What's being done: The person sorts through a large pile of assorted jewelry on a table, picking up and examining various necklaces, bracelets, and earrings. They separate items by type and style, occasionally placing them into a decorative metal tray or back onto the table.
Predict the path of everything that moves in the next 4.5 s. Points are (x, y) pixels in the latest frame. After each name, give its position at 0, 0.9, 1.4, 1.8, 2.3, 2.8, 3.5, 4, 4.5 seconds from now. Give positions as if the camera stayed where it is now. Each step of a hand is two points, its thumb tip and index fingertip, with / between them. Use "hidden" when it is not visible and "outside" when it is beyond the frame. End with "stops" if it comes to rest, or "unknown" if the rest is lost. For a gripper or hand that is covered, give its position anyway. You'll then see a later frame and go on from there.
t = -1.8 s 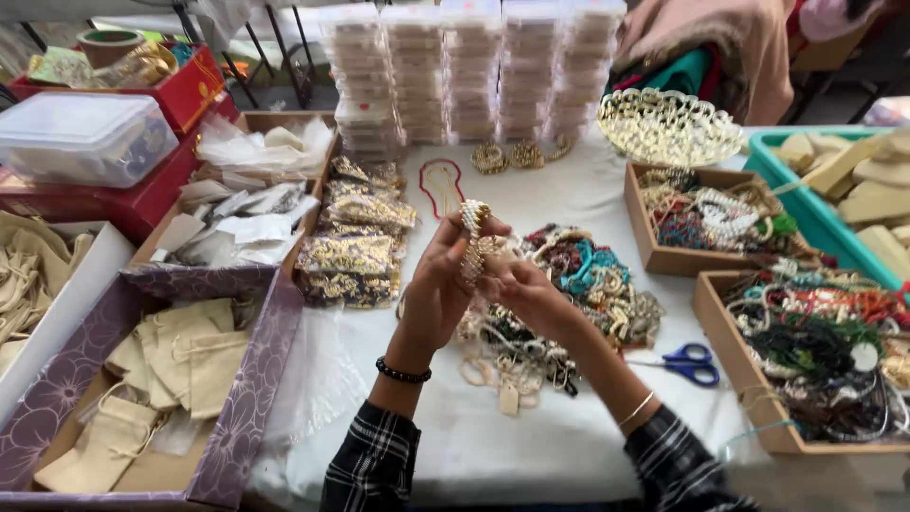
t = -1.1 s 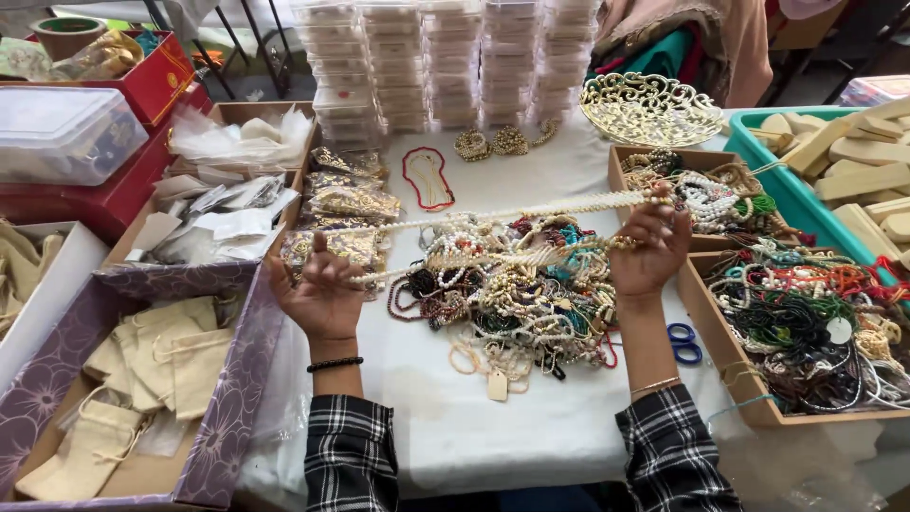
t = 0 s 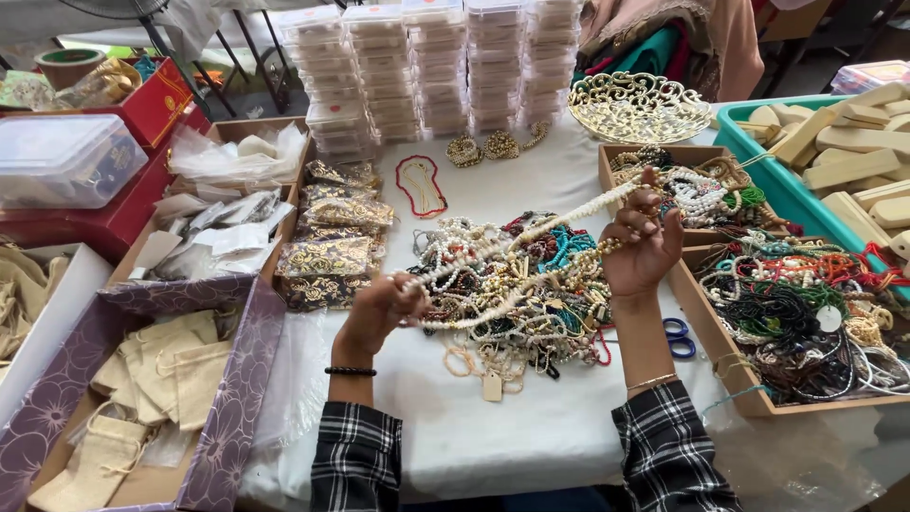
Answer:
gold and pearl woven necklace: (519, 263) (517, 251) (425, 283) (444, 250) (450, 270) (498, 294) (485, 288) (449, 253) (459, 285)
left hand: (401, 289)/(412, 294) (454, 306)/(458, 304) (286, 269)/(306, 222) (340, 262)/(347, 222) (407, 272)/(355, 226) (441, 374)/(457, 367) (487, 315)/(477, 311) (419, 275)/(425, 245) (459, 303)/(461, 289)
right hand: (678, 212)/(649, 171) (614, 228)/(584, 193) (497, 285)/(504, 284) (554, 235)/(538, 229) (539, 262)/(492, 247) (557, 239)/(539, 249) (493, 289)/(473, 268) (478, 284)/(474, 273) (494, 274)/(486, 250)

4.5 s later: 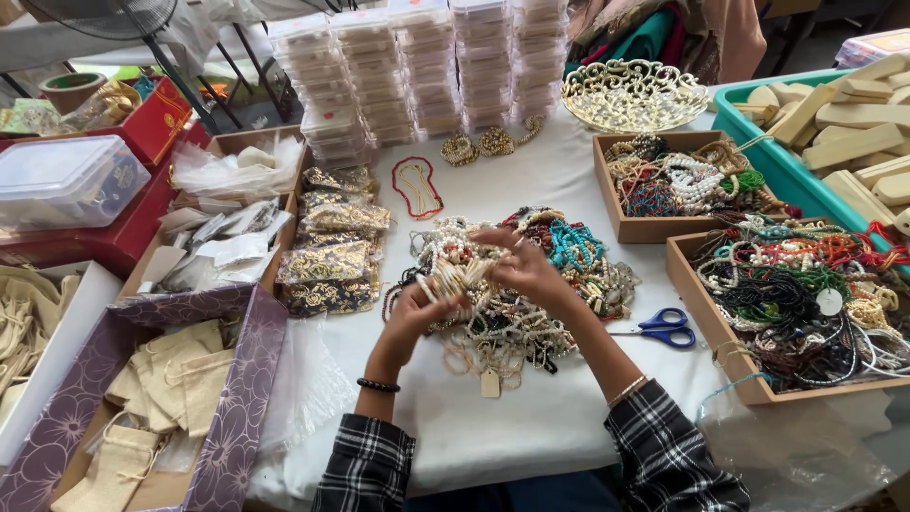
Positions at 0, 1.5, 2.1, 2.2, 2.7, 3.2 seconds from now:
gold and pearl woven necklace: (455, 277) (494, 265) (437, 306) (425, 299) (449, 301) (488, 296)
left hand: (455, 295)/(458, 281) (430, 268)/(461, 262) (431, 289)/(466, 272) (416, 288)/(445, 269) (403, 277)/(426, 254) (455, 299)/(471, 282)
right hand: (489, 264)/(480, 241) (491, 268)/(487, 241) (431, 331)/(425, 301) (431, 325)/(424, 295) (472, 277)/(433, 286) (504, 269)/(473, 261)

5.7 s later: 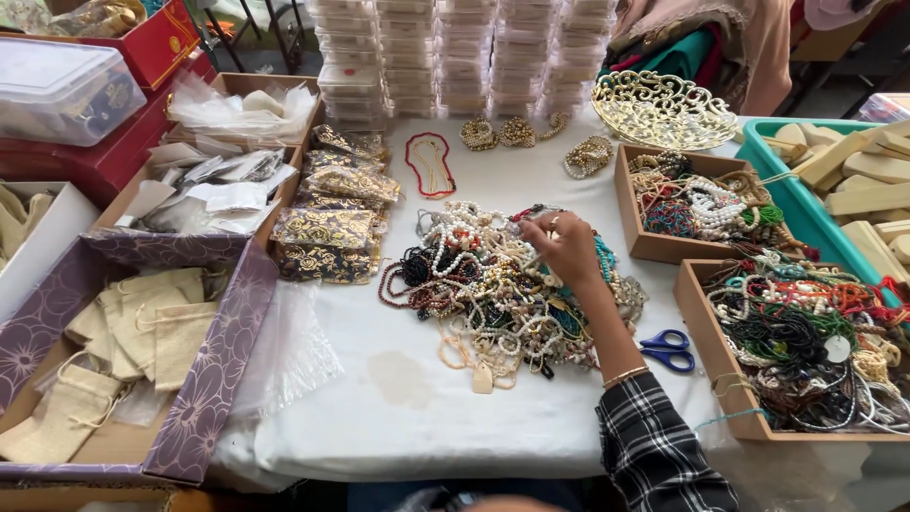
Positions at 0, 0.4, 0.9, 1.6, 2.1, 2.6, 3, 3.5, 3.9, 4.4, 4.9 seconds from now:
long white pearl necklace: hidden (481, 230) (512, 241) (595, 196) (652, 286) (569, 306) (537, 320) (495, 326) (470, 321) (496, 258) (557, 272)
left hand: outside (527, 307)/(523, 279) (505, 288)/(479, 253) (404, 230)/(344, 204) (396, 270)/(411, 267) (393, 253)/(398, 267) (395, 257)/(391, 267) (429, 251)/(479, 264) (430, 252)/(473, 281) (418, 269)/(417, 257) (473, 300)/(470, 272)
right hand: (532, 220)/(529, 228) (490, 222)/(497, 216) (532, 205)/(513, 193) (859, 196)/(902, 139) outside (816, 142)/(809, 133) (663, 221)/(637, 224) (498, 326)/(474, 281) (466, 306)/(440, 271) (577, 230)/(563, 177) (630, 202)/(627, 148)

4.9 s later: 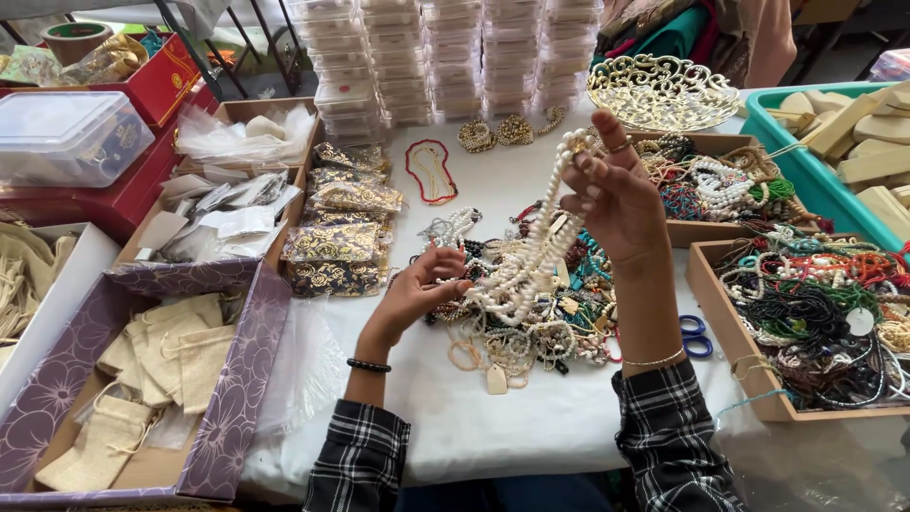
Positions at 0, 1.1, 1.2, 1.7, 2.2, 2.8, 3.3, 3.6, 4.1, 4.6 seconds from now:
long white pearl necklace: (537, 245) (564, 223) (555, 216) (504, 213) (500, 225) (498, 229) (479, 274) (484, 291) (482, 273) (437, 256)
left hand: (465, 281)/(462, 256) (474, 268)/(484, 272) (451, 260)/(464, 261) (384, 247)/(408, 229) (415, 250)/(412, 246) (392, 246)/(406, 234) (382, 244)/(452, 234) (423, 255)/(481, 260) (425, 266)/(475, 287) (370, 253)/(412, 220)
right hand: (598, 170)/(592, 119) (711, 140)/(698, 110) (683, 143)/(684, 119) (598, 168)/(611, 150) (584, 186)/(596, 172) (577, 188)/(587, 176) (503, 258)/(505, 251) (484, 258)/(484, 248) (512, 221)/(506, 203) (496, 256)/(491, 241)

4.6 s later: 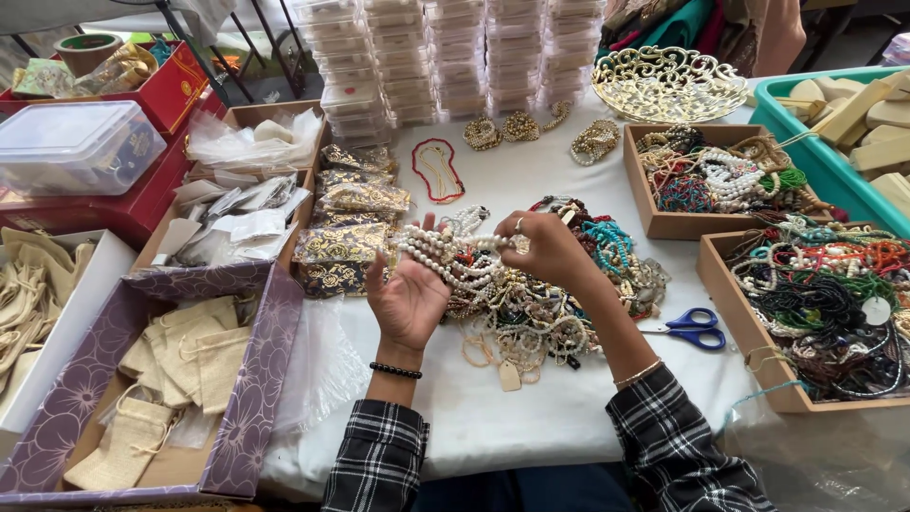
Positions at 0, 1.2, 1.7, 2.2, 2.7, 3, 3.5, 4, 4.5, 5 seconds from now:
long white pearl necklace: (445, 253) (477, 264) (515, 245) (589, 132) (596, 140) (591, 188) stops
thin cream beaded necklace: hidden hidden hidden hidden hidden hidden hidden (489, 273) (471, 273) (586, 238)
left hand: (378, 251)/(419, 218) (476, 283)/(481, 261) (483, 271)/(472, 250) (456, 268)/(458, 259) (460, 271)/(463, 263) (463, 274)/(470, 267) (524, 326)/(519, 280) (467, 270)/(465, 257) (456, 260)/(449, 260) (398, 243)/(404, 248)
right hand: (504, 253)/(499, 238) (486, 283)/(469, 262) (523, 226)/(516, 199) (592, 116)/(600, 103) (602, 133)/(611, 127) (609, 171)/(614, 163) (533, 234)/(543, 229) (540, 210)/(551, 237) (481, 295)/(491, 276) (626, 174)/(619, 183)

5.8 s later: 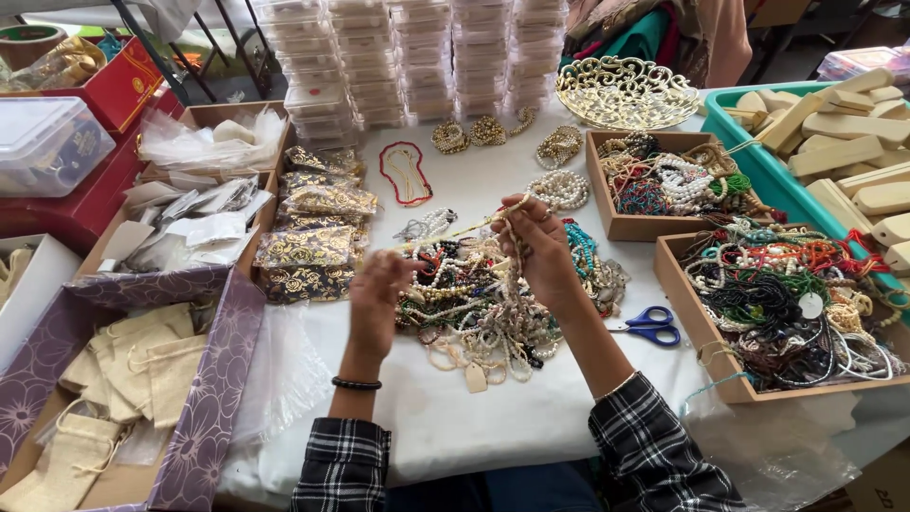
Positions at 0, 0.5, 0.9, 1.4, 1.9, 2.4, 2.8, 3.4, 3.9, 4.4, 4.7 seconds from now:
thin cream beaded necklace: (476, 235) (450, 228) (462, 224) (475, 233) (480, 250) (470, 238) (449, 256) (454, 241) (431, 260) (439, 276) (448, 262)
left hand: (397, 260)/(409, 268) (343, 250)/(369, 256) (366, 254)/(394, 261) (325, 254)/(338, 250) (333, 254)/(382, 268) (318, 264)/(305, 237) (349, 262)/(370, 226) (353, 257)/(387, 257) (336, 259)/(360, 229) (332, 261)/(387, 243) (296, 275)/(318, 250)
right hand: (516, 214)/(505, 203) (551, 195)/(512, 195) (541, 206)/(525, 172) (574, 188)/(595, 150) (612, 191)/(602, 169) (620, 194)/(620, 174) (519, 239)/(501, 220) (518, 223)/(504, 225) (510, 252)/(494, 238) (525, 223)/(515, 217) (554, 206)/(548, 202)

